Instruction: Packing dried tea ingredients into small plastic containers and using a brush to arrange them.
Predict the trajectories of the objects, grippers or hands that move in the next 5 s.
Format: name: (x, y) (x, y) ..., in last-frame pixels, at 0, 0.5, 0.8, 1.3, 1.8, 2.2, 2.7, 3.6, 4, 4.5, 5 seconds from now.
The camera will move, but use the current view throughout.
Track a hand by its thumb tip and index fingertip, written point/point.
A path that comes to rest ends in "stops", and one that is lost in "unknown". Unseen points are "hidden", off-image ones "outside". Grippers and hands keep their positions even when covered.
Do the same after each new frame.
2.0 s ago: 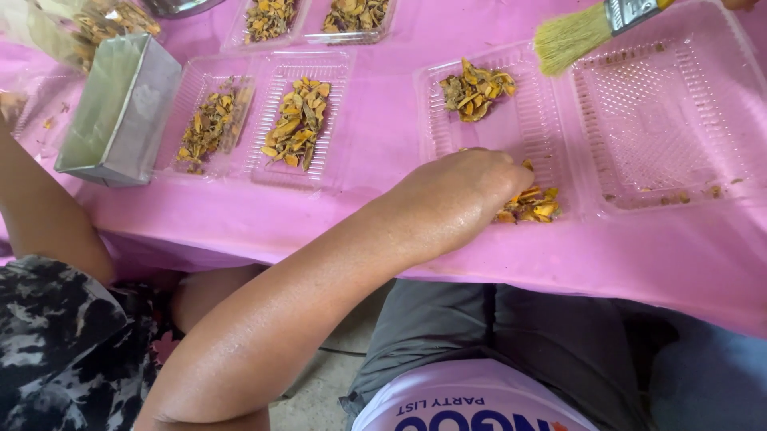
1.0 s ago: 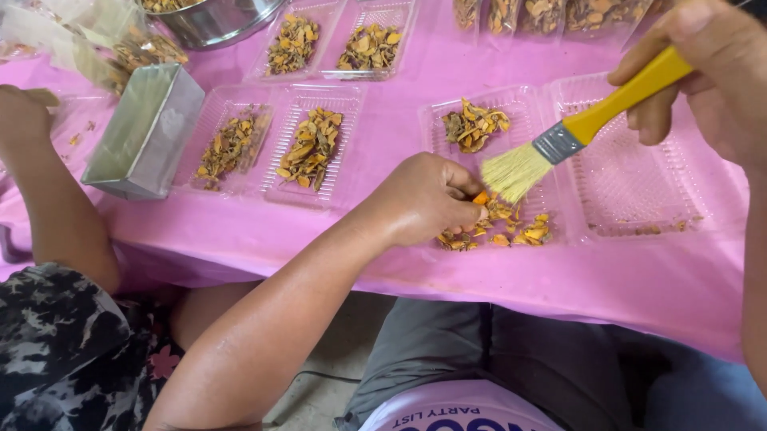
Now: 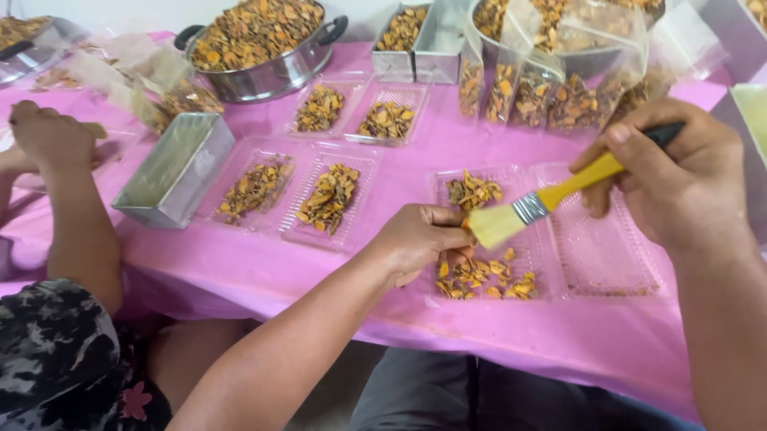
yellow-handled paintbrush: (575, 183) (591, 167) (592, 173) (589, 171) (641, 123) (655, 118) (650, 120) (626, 132) (622, 133) (614, 135) (625, 136)
bright orange dried slice: (467, 223) (461, 206) (466, 208) (466, 211) (465, 192) (498, 176) (499, 186) (492, 190) stops
left hand: (475, 237)/(479, 228) (471, 217)/(473, 212) (466, 202)/(465, 199) (474, 223)/(479, 212) (465, 201)/(473, 202) (471, 182)/(481, 186) (470, 184)/(482, 189) (462, 276)/(470, 284) (438, 249)/(451, 256) (451, 255)/(460, 270) (448, 257)/(458, 267)
right hand: (618, 129)/(614, 138) (641, 121)/(630, 133) (643, 125)/(629, 138) (649, 121)/(628, 131) (725, 76)/(664, 103) (736, 70)/(674, 102) (728, 74)/(669, 102) (692, 105)/(643, 113) (684, 102)/(641, 116) (671, 137)/(625, 124) (696, 180)/(638, 169)

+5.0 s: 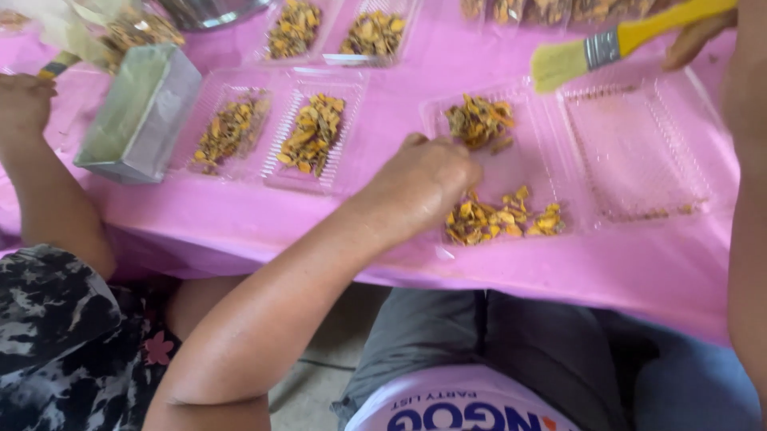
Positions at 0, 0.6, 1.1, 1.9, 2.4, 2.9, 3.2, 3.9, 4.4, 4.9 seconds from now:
yellow-handled paintbrush: (659, 24) (654, 16) (626, 47) (668, 4) (643, 21) (654, 21) (655, 21) (643, 18) (653, 13) (557, 112)
small dried root piece: hidden (479, 186) (466, 155) (472, 96) hidden hidden hidden hidden hidden hidden
left hand: (444, 190)/(456, 200) (471, 185)/(474, 195) (462, 143)/(465, 143) (439, 96)/(477, 103) (488, 238)/(528, 196) (462, 196)/(486, 202) (448, 210)/(465, 207) (493, 221)/(518, 226) (533, 236)/(569, 215) (442, 227)/(486, 195)
right hand: (743, 74)/(671, 67) outside outside outside outside outside outside outside outside (575, 62)/(564, 76)

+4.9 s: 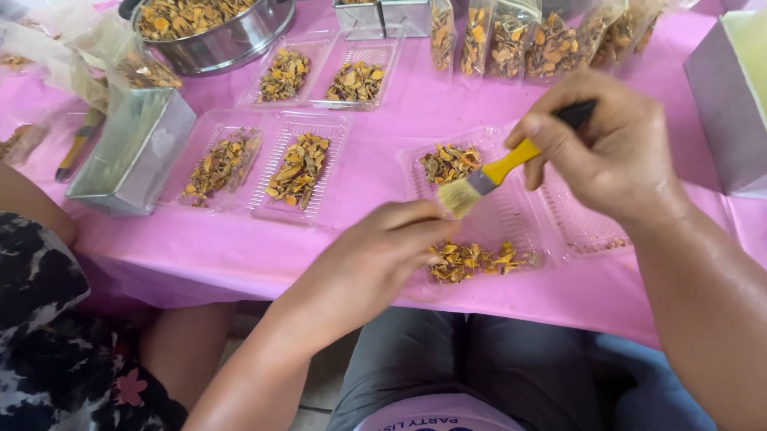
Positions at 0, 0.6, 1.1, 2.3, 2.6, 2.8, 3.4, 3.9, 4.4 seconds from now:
yellow-handled paintbrush: (515, 158) (474, 191) (490, 191) (528, 133) (550, 115) (551, 115) (569, 100) (579, 105) (580, 99)
bunch of dried orange-brown slices: hidden hidden (457, 240) (457, 240) (491, 236) (491, 234) (458, 188) stops
left hand: (424, 257)/(461, 227) (412, 278)/(413, 273) (410, 275)/(408, 271) (411, 262)/(455, 235) (472, 251)/(508, 245) (466, 247)/(488, 250) (467, 195)/(465, 187) (460, 184)/(464, 177) (455, 183)/(454, 177)
right hand: (526, 120)/(519, 130) (489, 177)/(477, 169) (514, 175)/(487, 148) (561, 90)/(550, 62) (587, 67)/(578, 50) (583, 64)/(576, 47) (623, 28)/(612, 33) (635, 29)/(615, 48) (643, 21)/(626, 44)

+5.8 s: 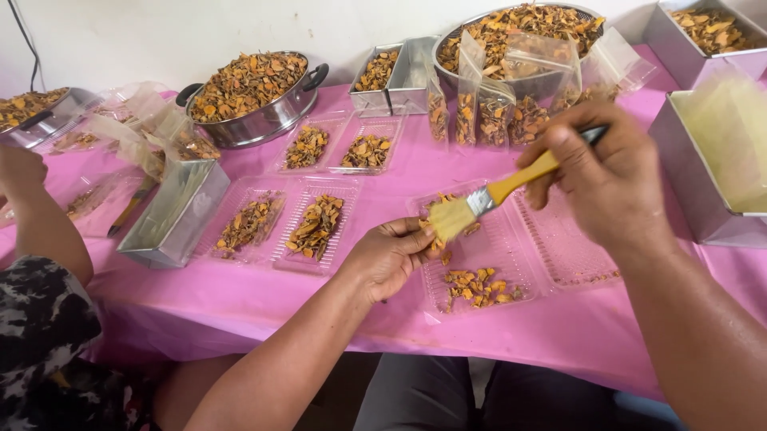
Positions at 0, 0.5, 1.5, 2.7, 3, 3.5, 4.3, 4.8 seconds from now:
yellow-handled paintbrush: (518, 180) (537, 167) (522, 195) (574, 135) (573, 135) (564, 143) (488, 210) (472, 243)
bunch of dried orange-brown slices: (436, 239) (433, 228) (436, 240) (478, 201) (452, 216) stops
left hand: (432, 234)/(434, 227) (435, 226)/(431, 221) (437, 229)/(436, 225) (457, 190)/(466, 200) (435, 234)/(441, 235) (437, 247)/(433, 258) (438, 327)/(450, 310) (424, 331)/(439, 331)
right hand: (552, 128)/(552, 135) (511, 176)/(498, 167) (501, 208)/(488, 214) (544, 133)/(544, 143) (541, 136)/(541, 142) (531, 145)/(529, 155) (471, 226)/(472, 225) (448, 259)/(449, 259)

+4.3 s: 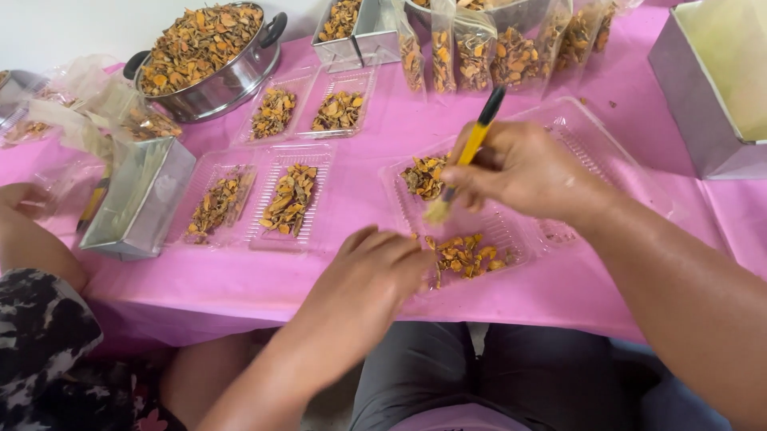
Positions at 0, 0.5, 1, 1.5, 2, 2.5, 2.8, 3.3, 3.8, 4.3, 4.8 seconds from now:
yellow-handled paintbrush: (465, 158) (450, 197) (464, 207) (499, 144) (504, 128) (516, 115) (516, 122) (498, 137) (502, 143) (510, 120) (501, 140)
bunch of dried orange-brown slices: (461, 254) (461, 254) (458, 255) (459, 243) (468, 256) (447, 239) (436, 211) (430, 216) (421, 207) (413, 190) (417, 196)
left hand: (418, 290)/(431, 272) (406, 295)/(421, 293) (397, 287)/(409, 290) (397, 275)/(413, 264) (457, 263)/(480, 267) (449, 237)/(465, 235) (432, 212)/(435, 199) (429, 213)/(428, 198) (427, 203)/(427, 190) (410, 190)/(410, 177) (423, 203)/(422, 186)
right hand: (448, 178)/(449, 177) (426, 217)/(426, 217) (448, 229)/(437, 230) (469, 163)/(456, 164) (472, 145)/(464, 150) (483, 131)/(476, 141) (478, 133)/(472, 136) (464, 149)/(457, 155) (472, 158)/(469, 164) (470, 130)/(465, 135) (469, 155)/(463, 162)

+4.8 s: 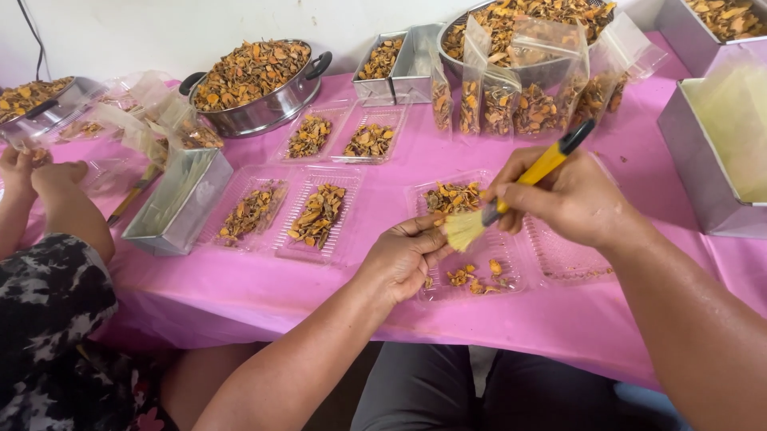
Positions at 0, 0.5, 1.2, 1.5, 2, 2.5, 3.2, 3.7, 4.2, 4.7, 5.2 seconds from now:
yellow-handled paintbrush: (524, 183) (530, 168) (569, 135) (572, 134) (561, 136) (494, 187) (462, 249) (494, 220) (526, 179) (516, 183) (518, 181)
bunch of dried orange-brown slices: (440, 226) (435, 220) (450, 186) (464, 193) (455, 204) stops
left hand: (445, 234)/(445, 218) (435, 225)/(432, 210) (446, 185)/(447, 169) (423, 192)/(464, 175) (448, 201)/(460, 193) (420, 315)/(436, 310) (413, 318)/(430, 312) (414, 318)/(427, 313) (461, 290)/(495, 273) (480, 297)/(511, 300) (467, 298)/(502, 306)
right hand: (494, 193)/(488, 199) (500, 172)/(489, 175) (536, 131)/(537, 147) (538, 130)/(542, 148) (534, 139)/(541, 145) (469, 187)/(480, 208) (442, 262)/(437, 261) (472, 233)/(461, 235) (497, 188)/(489, 189) (490, 193)/(481, 198) (489, 191)/(484, 197)

